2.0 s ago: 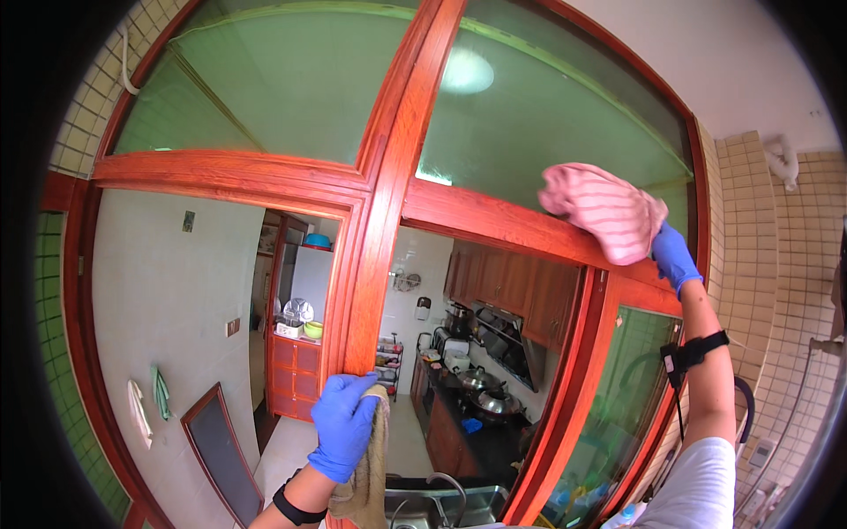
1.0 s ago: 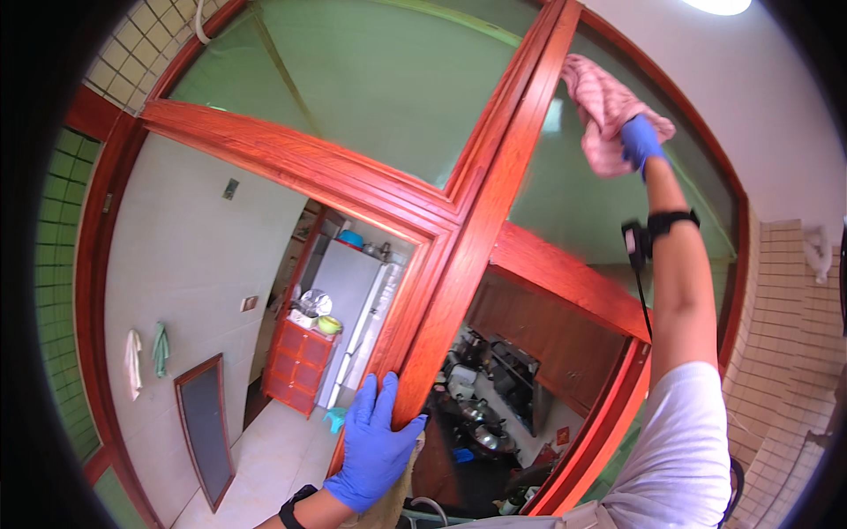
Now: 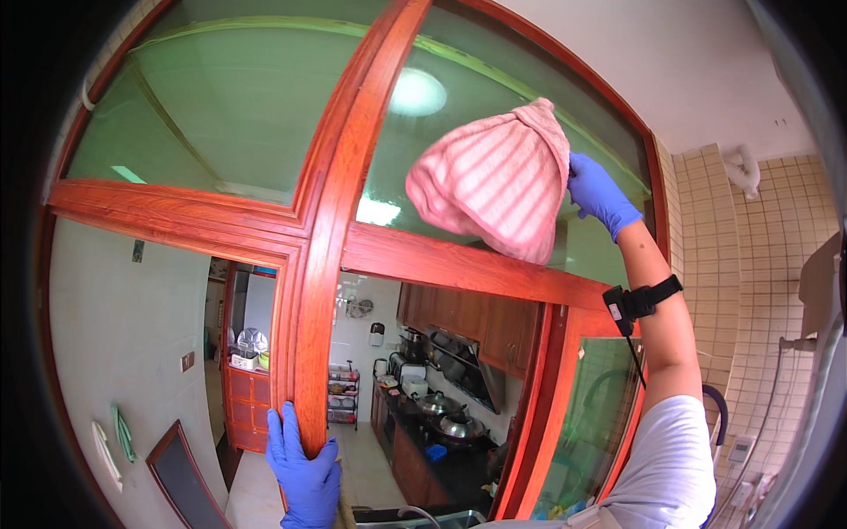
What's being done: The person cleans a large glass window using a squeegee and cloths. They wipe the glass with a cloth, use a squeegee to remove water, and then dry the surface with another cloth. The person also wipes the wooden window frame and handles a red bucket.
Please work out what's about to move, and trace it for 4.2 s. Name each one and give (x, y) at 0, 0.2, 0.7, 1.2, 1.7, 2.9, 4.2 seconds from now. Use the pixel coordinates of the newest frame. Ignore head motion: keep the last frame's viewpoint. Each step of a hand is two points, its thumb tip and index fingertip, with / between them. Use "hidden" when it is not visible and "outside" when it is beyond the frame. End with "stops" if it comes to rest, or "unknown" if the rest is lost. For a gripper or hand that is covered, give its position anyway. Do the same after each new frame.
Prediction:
pink striped cloth wrapped over a squeegee: (496, 183) (527, 208) (492, 187) (558, 109) (530, 92) (523, 166) (628, 236)
olive green cloth: (345, 513) (347, 506) (349, 514) (349, 507) (356, 517) (353, 507) (323, 491)
left hand: (331, 456)/(330, 448) (331, 455)/(329, 445) (335, 459)/(338, 450) (330, 460)/(331, 451) (337, 459)/(337, 453) (309, 454)/(272, 403) (283, 466)/(255, 412)
right hand: (564, 177)/(555, 163) (594, 198)/(583, 170) (555, 177)/(553, 153) (593, 132)/(597, 138) (538, 86)/(541, 83) (589, 167)/(593, 146) (662, 244)/(663, 240)

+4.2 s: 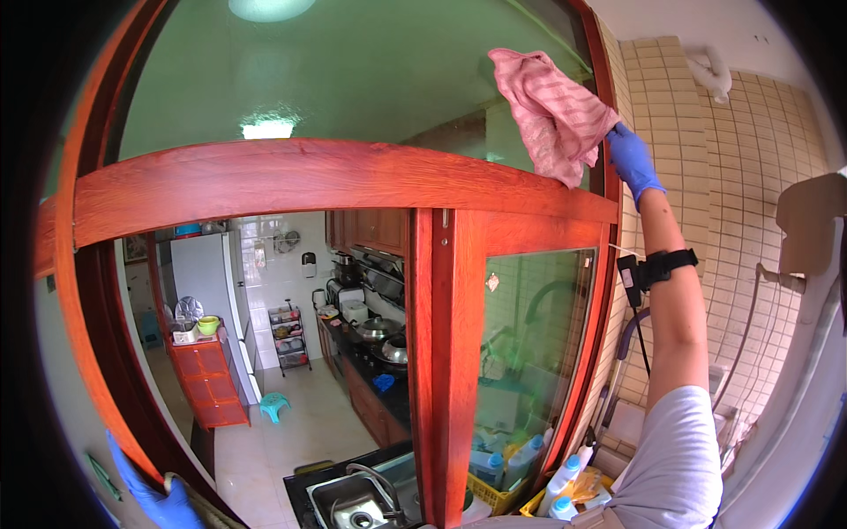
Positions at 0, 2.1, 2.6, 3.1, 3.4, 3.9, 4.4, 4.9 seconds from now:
pink striped cloth wrapped over a squeegee: (553, 114) (534, 70) (523, 123) (516, 39) outside (471, 59) outside (362, 138)
olive green cloth: (205, 509) (184, 505) (200, 520) outside outside outside outside outside
right hand: (604, 126)/(605, 122) (588, 74)/(584, 82) (592, 146)/(587, 160) (534, 42)/(534, 53) outside (527, 61)/(528, 61) outside (481, 140)/(479, 102)

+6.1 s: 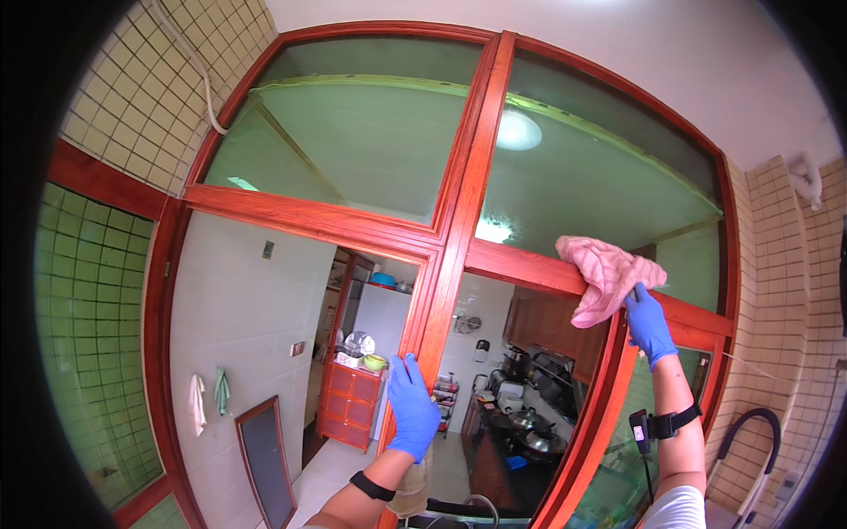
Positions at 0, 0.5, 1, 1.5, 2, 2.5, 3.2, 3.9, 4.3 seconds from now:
pink striped cloth wrapped over a squeegee: (607, 275) (534, 225) (638, 295) (723, 284) (709, 316) (697, 310) (692, 306) stops
olive green cloth: (412, 484) (408, 489) (419, 474) (425, 465) (423, 467) (425, 467) (448, 454) (619, 411) (619, 379)
left hand: (428, 397)/(406, 354) (431, 396)/(406, 355) (409, 395)/(399, 352) (404, 397)/(396, 352) (402, 398)/(397, 352) (401, 397)/(397, 352) (431, 396)/(417, 363) (634, 337)/(645, 312) (664, 292)/(666, 282)
right hand: (625, 293)/(629, 284) (578, 257)/(578, 231) (681, 310)/(681, 295) (740, 307)/(737, 307) (731, 323)/(729, 322) (711, 328)/(708, 325) (719, 317)/(716, 322) stops

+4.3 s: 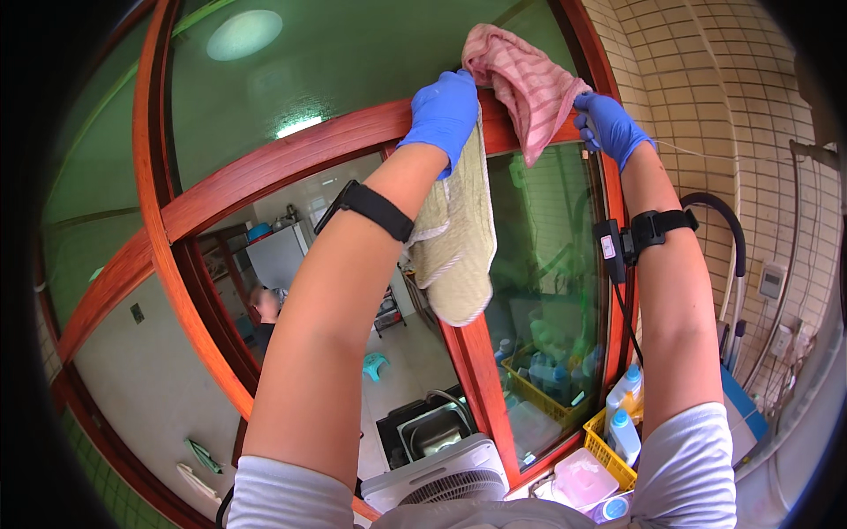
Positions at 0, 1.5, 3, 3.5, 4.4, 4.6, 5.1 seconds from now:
pink striped cloth wrapped over a squeegee: (527, 86) (399, 124) (531, 171) (603, 179) (666, 303) (655, 298) (628, 295)
olive green cloth: (454, 231) (180, 338) (170, 432) (193, 331) (206, 312) (205, 311) (204, 346)
left hand: (459, 93)/(461, 79) (122, 248)/(137, 217) (119, 344)/(133, 324) (144, 233)/(156, 214) (176, 198)/(180, 179) (176, 203)/(175, 175) (175, 252)/(165, 213)
right hand: (575, 96)/(574, 105) (438, 125)/(437, 113) (590, 144)/(590, 140) (607, 200)/(615, 170) (643, 276)/(649, 248) (637, 285)/(642, 258) (622, 300)/(626, 275)

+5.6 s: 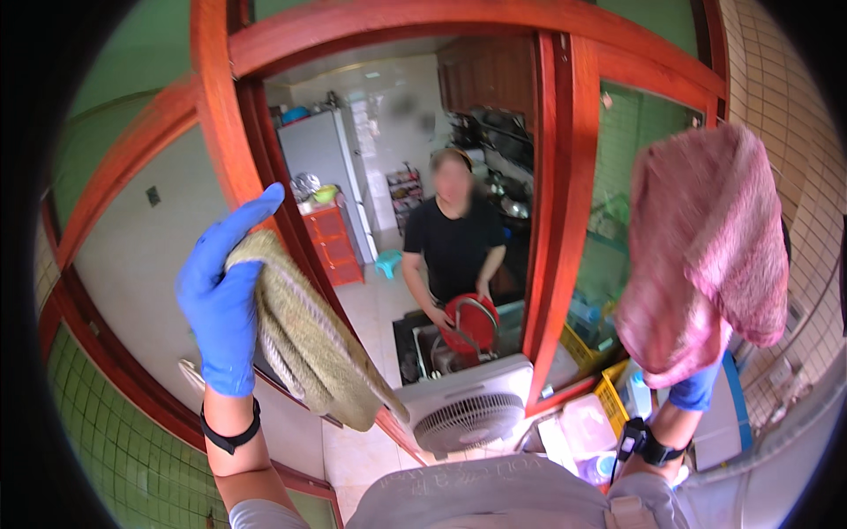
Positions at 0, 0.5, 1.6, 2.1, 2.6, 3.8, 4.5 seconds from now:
pink striped cloth wrapped over a squeegee: (701, 249) (721, 255) (609, 382) (549, 438) (551, 484) (581, 414) (562, 380)
olive green cloth: (315, 337) (420, 431) (531, 426) (474, 464) (466, 491) (441, 378) (307, 217)
left hand: (250, 269)/(261, 205) (400, 397)/(407, 368) (517, 415)/(524, 404) (480, 450)/(487, 439) (485, 469)/(493, 462) (434, 340)/(440, 291) (297, 72)/(247, 9)
right hand: (702, 297)/(703, 274) (732, 315)/(733, 291) (636, 427)/(644, 416) (547, 487)/(558, 473) (531, 527)/(543, 517) (591, 472)/(596, 468) (584, 433)/(582, 438)

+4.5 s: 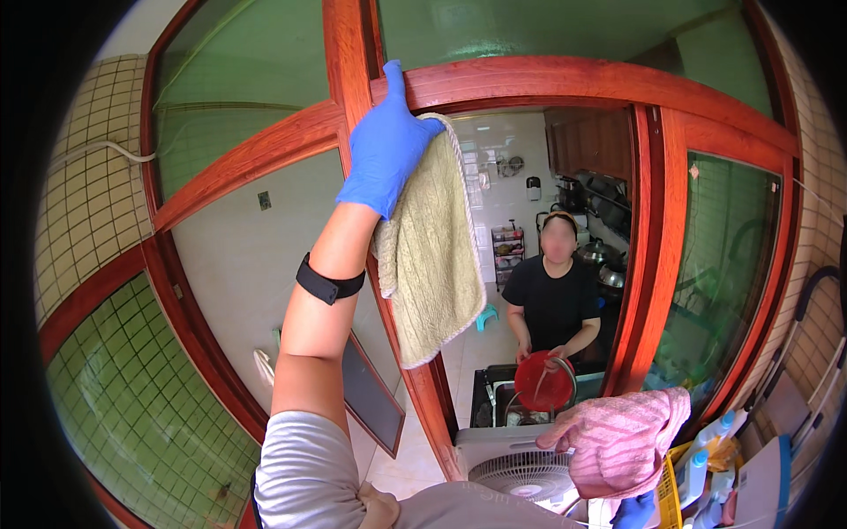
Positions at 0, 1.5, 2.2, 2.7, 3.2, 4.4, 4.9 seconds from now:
pink striped cloth wrapped over a squeegee: (622, 440) (632, 472) (637, 476) (634, 479) (634, 480) (633, 478) (605, 484)
olive green cloth: (431, 245) (459, 411) (482, 336) (464, 400) (381, 354) (518, 494) (528, 486)
left hand: (436, 126)/(393, 63) (461, 358)/(471, 331) (449, 227)/(448, 177) (450, 313)/(463, 257) (370, 196)/(362, 147) (530, 473)/(546, 473) (538, 456)/(550, 450)
right hand: (630, 495)/(627, 501) (629, 526)/(633, 518) (635, 528)/(641, 522) outside/(639, 524) outside/(639, 526) outside/(635, 527) outside

